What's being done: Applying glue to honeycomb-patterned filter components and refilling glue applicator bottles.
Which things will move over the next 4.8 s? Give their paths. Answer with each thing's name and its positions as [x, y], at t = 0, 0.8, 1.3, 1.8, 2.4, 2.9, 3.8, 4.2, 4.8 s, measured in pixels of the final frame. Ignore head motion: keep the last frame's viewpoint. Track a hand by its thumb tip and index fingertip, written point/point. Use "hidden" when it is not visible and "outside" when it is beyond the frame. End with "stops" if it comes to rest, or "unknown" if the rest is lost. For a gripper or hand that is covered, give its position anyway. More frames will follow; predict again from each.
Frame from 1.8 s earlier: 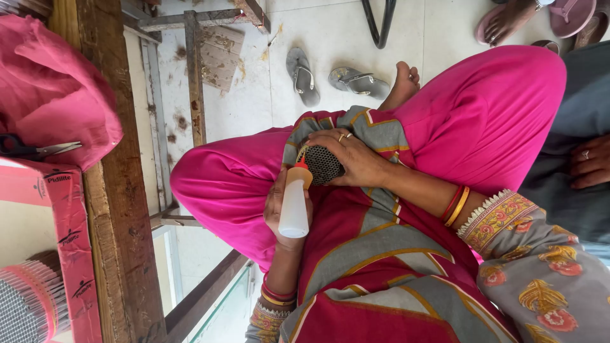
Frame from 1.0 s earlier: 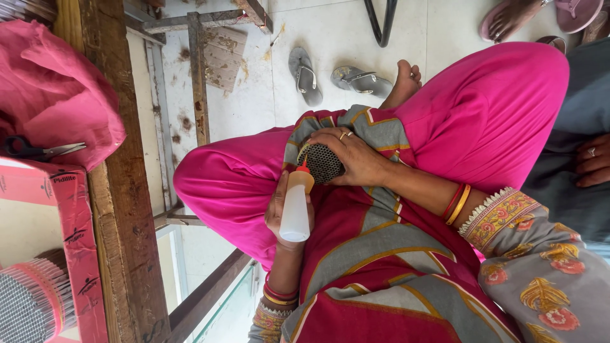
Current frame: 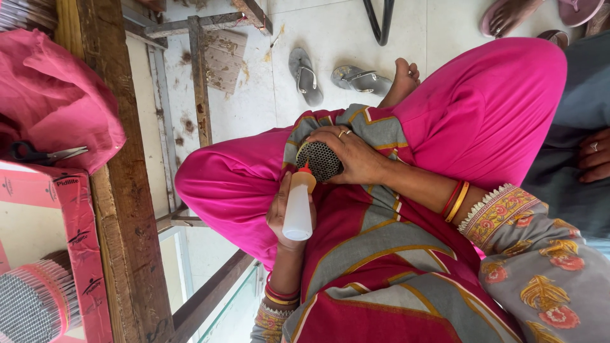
white glue bottle with red nozzle: [299, 202] [301, 203] [301, 204] [301, 205] [301, 210] [301, 214] [301, 215] stops
left hand: [308, 190]/[291, 179] [310, 192]/[292, 182] [310, 193]/[293, 184] [310, 194]/[295, 188] [310, 196]/[299, 190] [311, 200]/[299, 192] [311, 202]/[297, 194] stops
right hand: [327, 184]/[308, 140] [326, 182]/[309, 137] [326, 181]/[309, 136] [327, 180]/[309, 134] [326, 179]/[310, 134] [326, 178]/[311, 132] stops

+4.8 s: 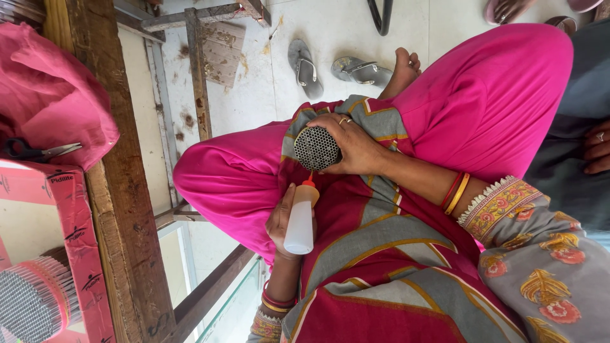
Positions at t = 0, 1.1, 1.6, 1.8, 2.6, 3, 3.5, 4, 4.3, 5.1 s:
white glue bottle with red nozzle: [301, 216] [287, 189] [289, 191] [290, 195] [292, 198] [293, 198] [293, 200] stops
left hand: [311, 202]/[296, 191] [298, 179]/[285, 169] [299, 180]/[291, 177] [300, 184]/[283, 169] [301, 187]/[283, 172] [301, 185]/[293, 179] [303, 189]/[294, 180] [303, 191]/[293, 181] [301, 188]/[294, 182] [302, 190]/[296, 187]

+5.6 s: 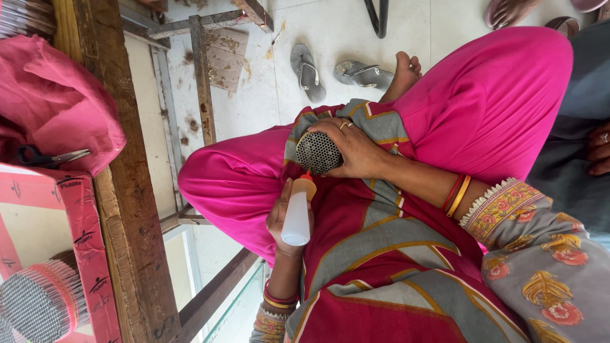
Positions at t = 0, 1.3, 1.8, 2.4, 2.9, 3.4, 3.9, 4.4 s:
white glue bottle with red nozzle: [298, 209] [297, 217] [302, 216] [299, 205] [278, 200] [291, 192] [294, 194] [295, 196]
left hand: [307, 196]/[297, 190] [308, 204]/[295, 196] [316, 204]/[310, 195] [312, 195]/[301, 181] [289, 192]/[275, 178] [298, 181]/[291, 173] [302, 182]/[290, 174] [302, 184]/[293, 178]

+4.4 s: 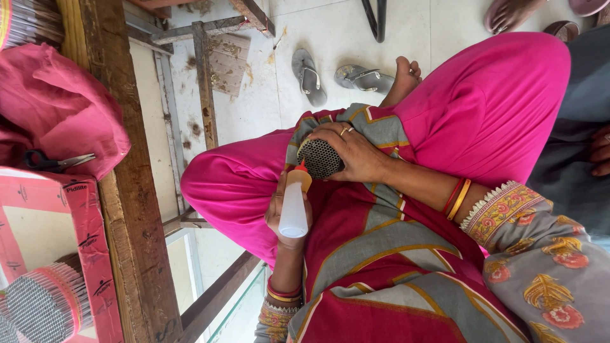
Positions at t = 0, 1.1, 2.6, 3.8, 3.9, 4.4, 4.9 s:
white glue bottle with red nozzle: [295, 200] [294, 204] [295, 207] [296, 207] [296, 208] [296, 210] [298, 215]
left hand: [302, 188]/[293, 183] [304, 193]/[291, 184] [303, 195]/[293, 186] [303, 196]/[296, 191] [300, 195]/[295, 193] [303, 198]/[298, 195] [309, 202]/[297, 196]

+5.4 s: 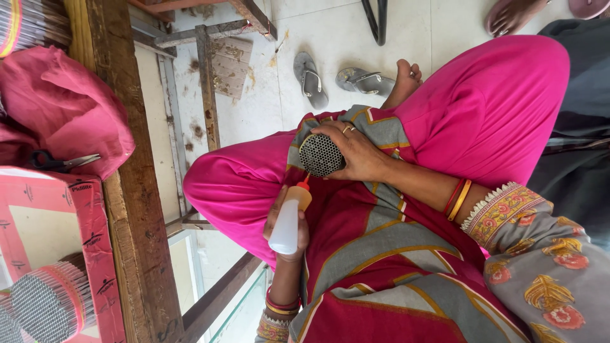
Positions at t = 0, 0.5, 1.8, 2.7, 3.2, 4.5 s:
white glue bottle with red nozzle: [289, 216] [289, 195] [295, 202] [296, 205] [297, 205] [301, 209]
left hand: [301, 209]/[288, 194] [299, 184]/[285, 173] [302, 190]/[292, 183] [304, 193]/[295, 188] [304, 192]/[297, 189] [309, 196]/[293, 187]

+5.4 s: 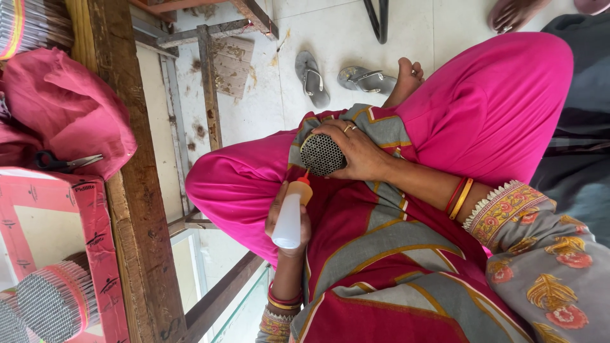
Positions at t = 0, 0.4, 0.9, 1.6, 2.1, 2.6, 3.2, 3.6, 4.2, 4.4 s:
white glue bottle with red nozzle: [292, 212] [291, 198] [292, 199] [294, 198] [294, 199] [295, 201] [295, 205] stops
left hand: [303, 204]/[291, 190] [300, 185]/[292, 178] [300, 187]/[291, 182] [302, 187]/[290, 181] [302, 189]/[292, 182] [302, 190]/[293, 188] [303, 194]/[293, 188] [302, 197]/[295, 192] [307, 198]/[298, 198] [307, 198]/[297, 200]

